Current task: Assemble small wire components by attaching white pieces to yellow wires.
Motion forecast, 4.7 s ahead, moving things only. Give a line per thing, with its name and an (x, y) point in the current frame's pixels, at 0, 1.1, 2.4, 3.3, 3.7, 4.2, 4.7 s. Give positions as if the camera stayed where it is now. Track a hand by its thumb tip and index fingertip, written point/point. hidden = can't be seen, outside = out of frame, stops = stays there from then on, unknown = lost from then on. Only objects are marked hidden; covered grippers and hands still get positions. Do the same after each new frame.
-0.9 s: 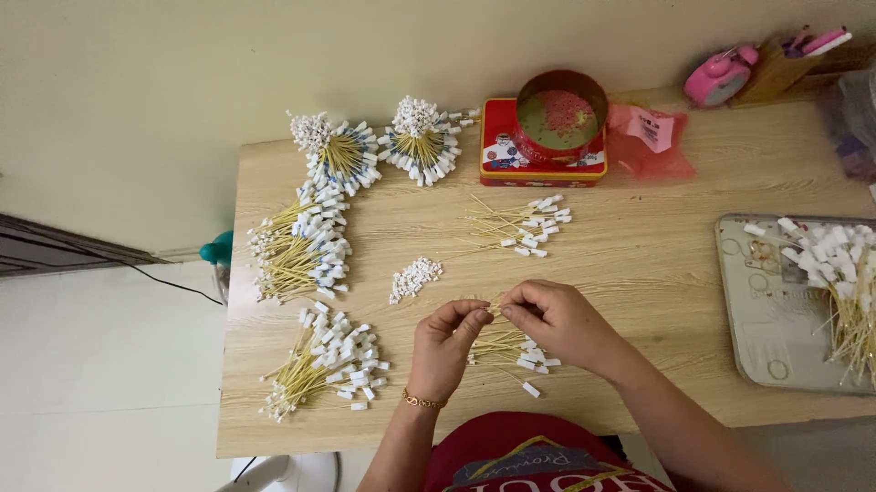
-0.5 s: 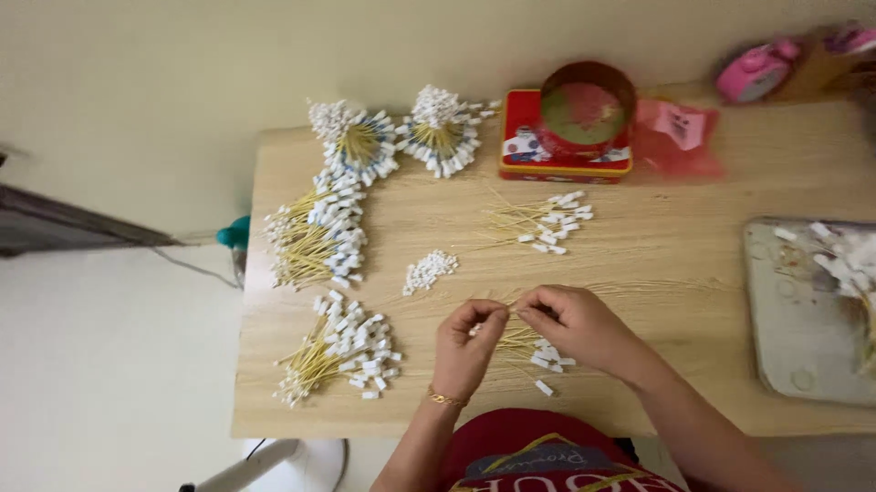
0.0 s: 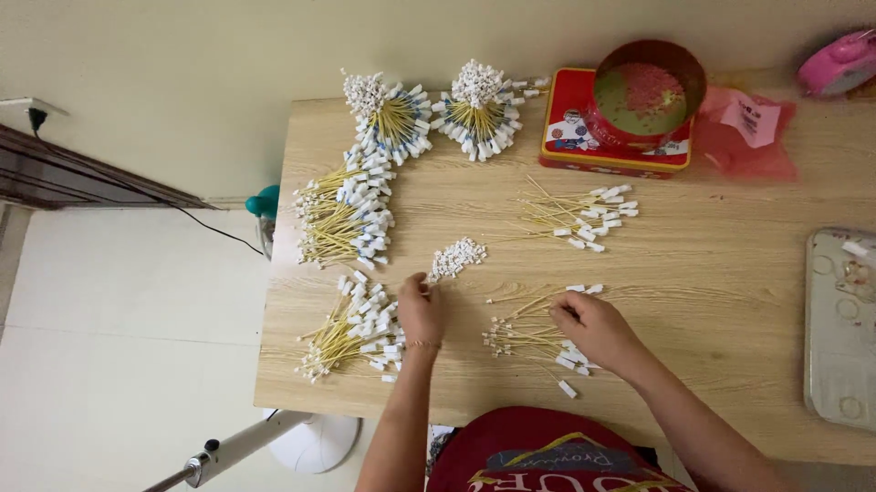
yellow wire with white connector: hidden (563, 318) (571, 326) (553, 315) (537, 303) stops
small white plastic piece: (427, 283) (542, 315) (551, 324) (540, 318) (515, 312) (489, 306) hidden
left hand: (436, 287)/(426, 277) (534, 319)/(545, 308) (540, 326)/(550, 318) (535, 321)/(542, 315) (508, 327)/(510, 315) (506, 331)/(505, 322) (517, 293)/(506, 268)
right hand: (552, 313)/(556, 315) (569, 323)/(570, 329) (571, 334)/(580, 331) (550, 319)/(558, 314) (576, 263)/(580, 260) (552, 241)/(556, 227) (556, 254)/(560, 241)

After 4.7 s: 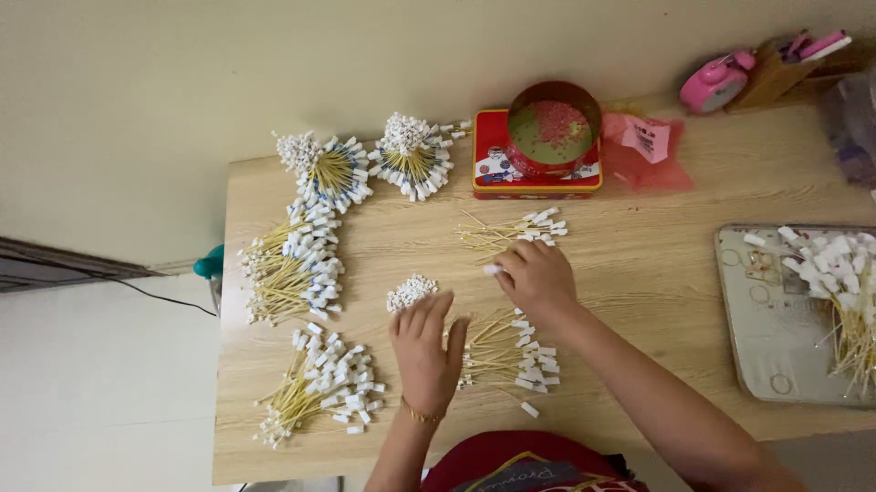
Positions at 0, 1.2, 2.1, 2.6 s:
yellow wire with white connector: (482, 268) (506, 330) (487, 316) (487, 316)
small white plastic piece: hidden (491, 327) (445, 328) (445, 328)
left hand: (463, 318)/(450, 295) (489, 338)/(493, 333) (481, 343)/(486, 346) (407, 317)/(399, 321)
right hand: (500, 275)/(501, 262) (503, 332)/(507, 329) (496, 344)/(502, 342) (503, 329)/(505, 334)

